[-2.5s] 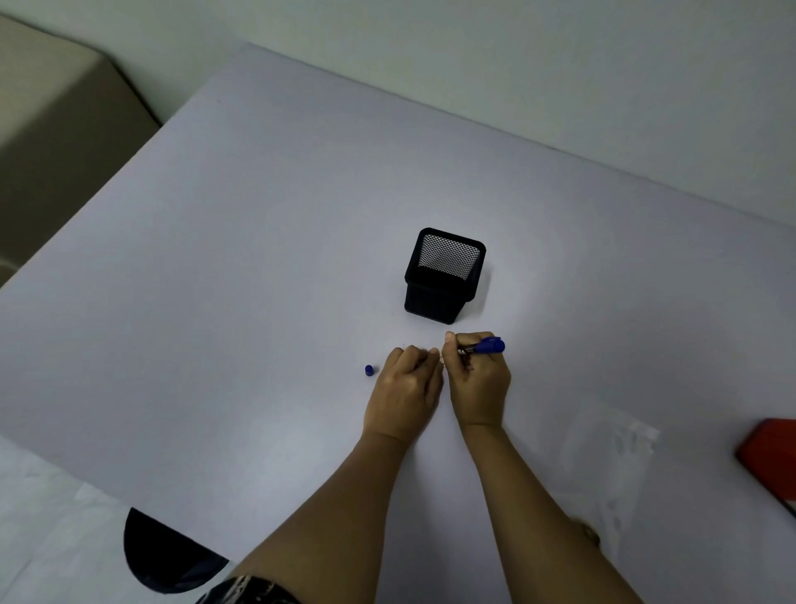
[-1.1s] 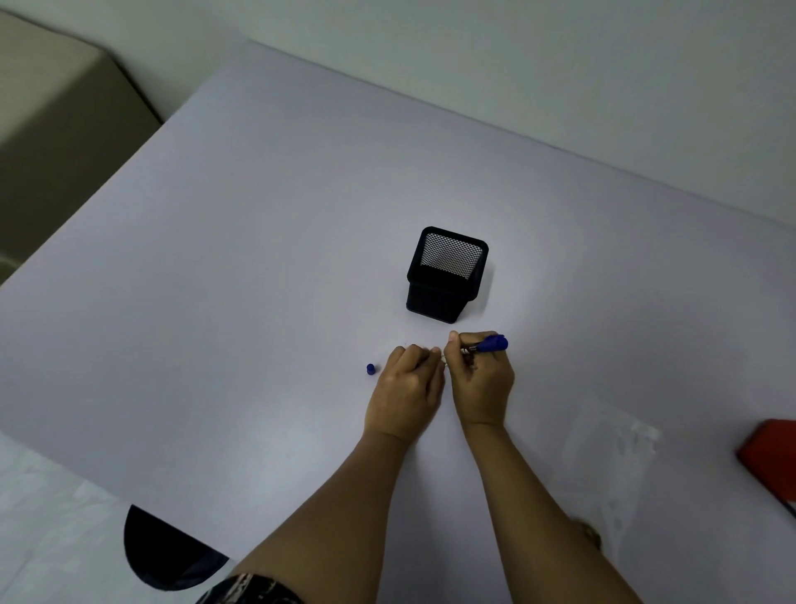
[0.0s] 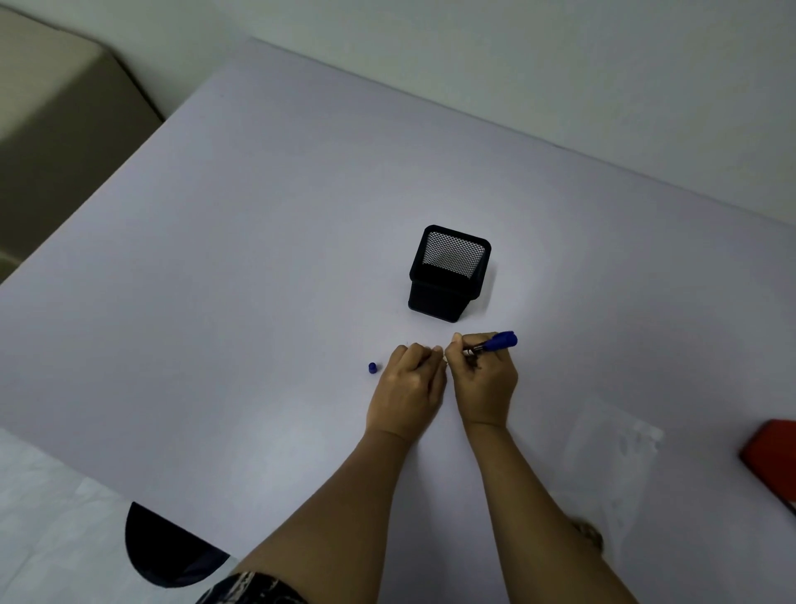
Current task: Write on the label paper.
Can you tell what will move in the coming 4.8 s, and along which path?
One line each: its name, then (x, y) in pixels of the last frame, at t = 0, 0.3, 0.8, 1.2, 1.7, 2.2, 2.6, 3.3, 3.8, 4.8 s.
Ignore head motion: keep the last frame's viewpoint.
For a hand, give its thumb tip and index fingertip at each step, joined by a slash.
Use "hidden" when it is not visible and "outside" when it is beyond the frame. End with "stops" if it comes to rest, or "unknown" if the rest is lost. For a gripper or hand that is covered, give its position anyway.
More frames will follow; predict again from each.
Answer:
blue and black marker pen: (481, 347) (483, 348) (513, 347) (558, 356) (563, 394) (581, 413) (583, 430) (544, 412) (530, 415) (509, 242)
small blue pen cap: (372, 367) (372, 367) (372, 367) (372, 367) (377, 366) (397, 430) (406, 422) (428, 402) (448, 409) (447, 258)
left hand: (440, 362)/(438, 356) (441, 362)/(439, 354) (437, 360)/(436, 354) (431, 359)/(433, 348) (372, 383)/(373, 358) (384, 422)/(391, 394) (393, 462)/(407, 441) (434, 417)/(444, 396) (444, 409)/(450, 407) (420, 255)/(416, 254)
right hand: (455, 337)/(456, 348) (457, 336)/(457, 346) (479, 328)/(470, 340) (529, 338)/(537, 341) (553, 376)/(542, 385) (569, 395)/(554, 407) (570, 411)/(554, 423) (527, 398)/(506, 406) (499, 406)/(493, 413) (544, 223)/(565, 205)

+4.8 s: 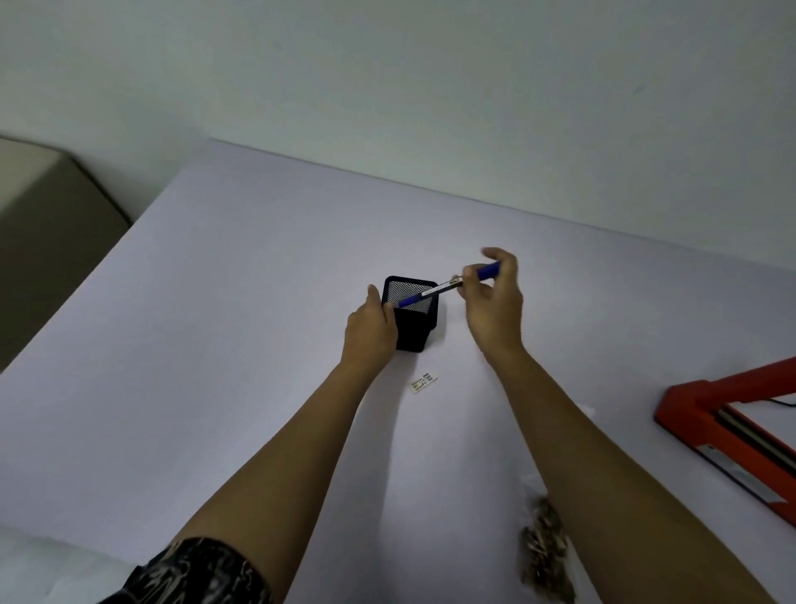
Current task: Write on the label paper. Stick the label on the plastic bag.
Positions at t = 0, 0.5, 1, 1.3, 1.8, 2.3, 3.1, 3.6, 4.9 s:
blue and black marker pen: (450, 284) (413, 309) (420, 308) stops
white label with writing: (423, 382) (423, 382) (423, 382) (421, 384) (426, 394) (430, 396) (436, 396) (510, 432) (627, 527)
left hand: (384, 303)/(381, 302) (382, 307)/(387, 316) (402, 384)/(398, 373) (407, 400)/(405, 395) (412, 396)/(409, 402) (419, 401)/(415, 399) (419, 394)/(418, 396) (485, 422)/(495, 398) (578, 517)/(596, 472)
right hand: (472, 268)/(483, 253) (418, 289)/(424, 265) (457, 365)/(461, 348) (433, 386)/(428, 370) (436, 404)/(438, 399) (442, 405)/(441, 397) (442, 395)/(442, 388) (523, 434)/(521, 413) (634, 514)/(655, 508)

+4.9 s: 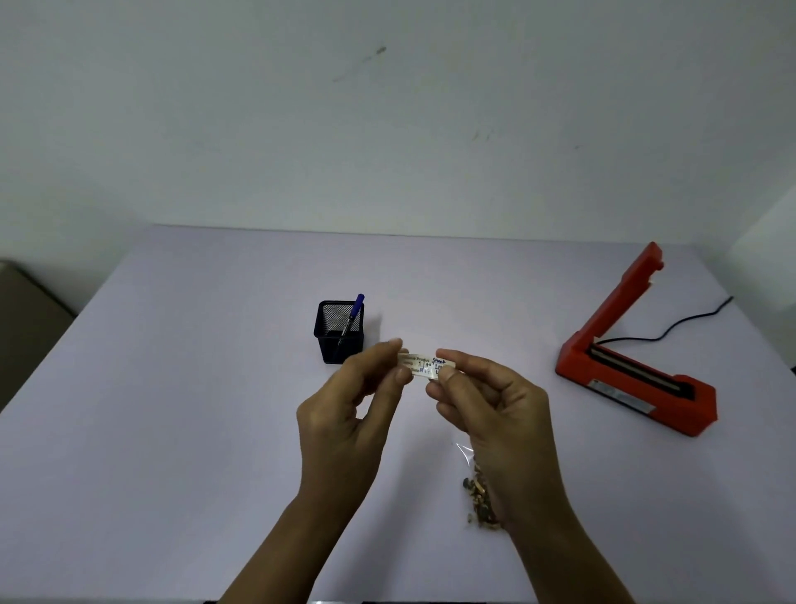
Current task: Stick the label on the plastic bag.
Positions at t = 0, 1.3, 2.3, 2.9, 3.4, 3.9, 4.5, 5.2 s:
white label with writing: (425, 366) (313, 381) (470, 395) (487, 409) (488, 411) stops
clear plastic bag with brown contents: (474, 477) (474, 477) (498, 432) (491, 441) stops
left hand: (403, 371)/(406, 343) (295, 384)/(303, 380) (452, 398)/(457, 392) (469, 412)/(473, 408) (471, 408)/(474, 406) (471, 410)/(473, 408) (471, 414)/(463, 405) (451, 443)/(470, 415)
right hand: (442, 368)/(438, 351) (367, 389)/(362, 385) (505, 390)/(500, 395) (501, 415)/(503, 401) (508, 418)/(496, 407) (496, 421)/(495, 407) (500, 425)/(496, 405) (506, 437)/(488, 413)

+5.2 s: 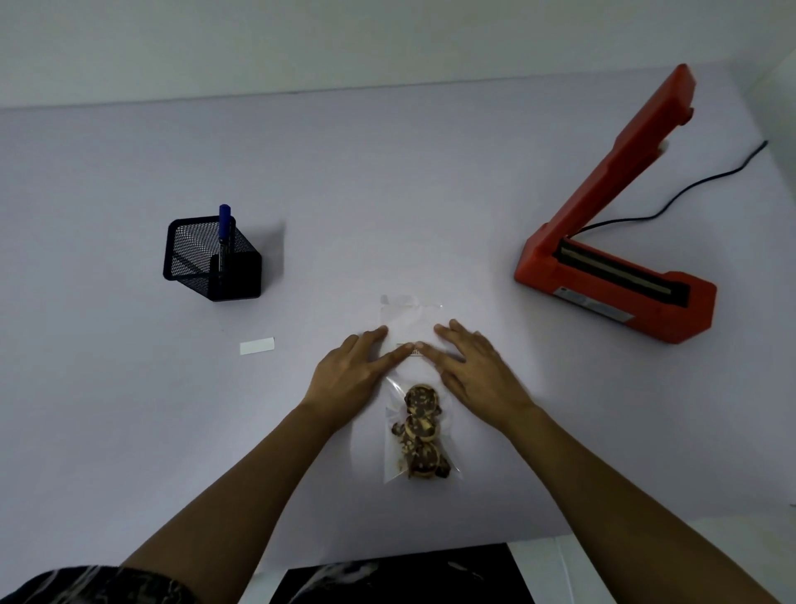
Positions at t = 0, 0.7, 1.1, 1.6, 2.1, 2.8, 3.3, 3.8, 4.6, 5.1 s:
white label with writing: (414, 349) (413, 350) (412, 351) (412, 349) (412, 349) (411, 351) (411, 351) (389, 304) (359, 129) (358, 122)
clear plastic bag with brown contents: (419, 386) (419, 386) (419, 386) (419, 386) (419, 386) (419, 386) (419, 386) (394, 346) (364, 164) (365, 154)
left hand: (381, 378)/(401, 344) (384, 365)/(395, 341) (385, 368)/(396, 348) (382, 371)/(400, 346) (385, 370)/(400, 342) (382, 362)/(387, 336) (392, 365)/(366, 345) (355, 334)/(352, 303) (340, 152)/(328, 140) (333, 136)/(321, 130)
right hand: (443, 368)/(423, 340) (442, 365)/(426, 335) (443, 367)/(424, 344) (443, 367)/(423, 342) (444, 367)/(423, 339) (441, 363)/(431, 332) (439, 381)/(464, 346) (400, 372)/(420, 328) (366, 165)/(390, 144) (372, 156)/(396, 142)

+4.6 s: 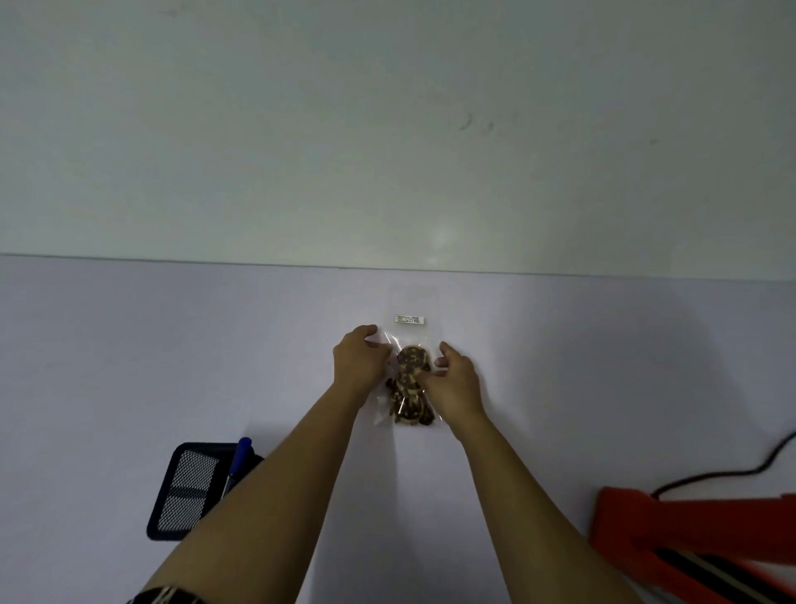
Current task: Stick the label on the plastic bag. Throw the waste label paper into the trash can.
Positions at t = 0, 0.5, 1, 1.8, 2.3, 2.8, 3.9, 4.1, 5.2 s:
blue and black marker pen: (233, 475) (233, 475) (276, 409) (336, 319) (349, 268) (343, 275) (343, 275) (343, 275) hidden
black mesh pen holder: (199, 488) (199, 488) (199, 488) (333, 328) (344, 282) (333, 291) (333, 291) (333, 291) hidden
left hand: (388, 346)/(376, 326) (383, 329)/(369, 316) (274, 419)/(220, 369) (359, 332)/(302, 292) (368, 284)/(317, 251) (343, 368)/(276, 330) outside outside outside
right hand: (415, 367)/(442, 340) (423, 356)/(448, 335) (348, 480)/(362, 435) (381, 470)/(408, 424) (385, 477)/(408, 440) (357, 503)/(384, 450) (317, 585)/(347, 515) (319, 583)/(349, 519) outside

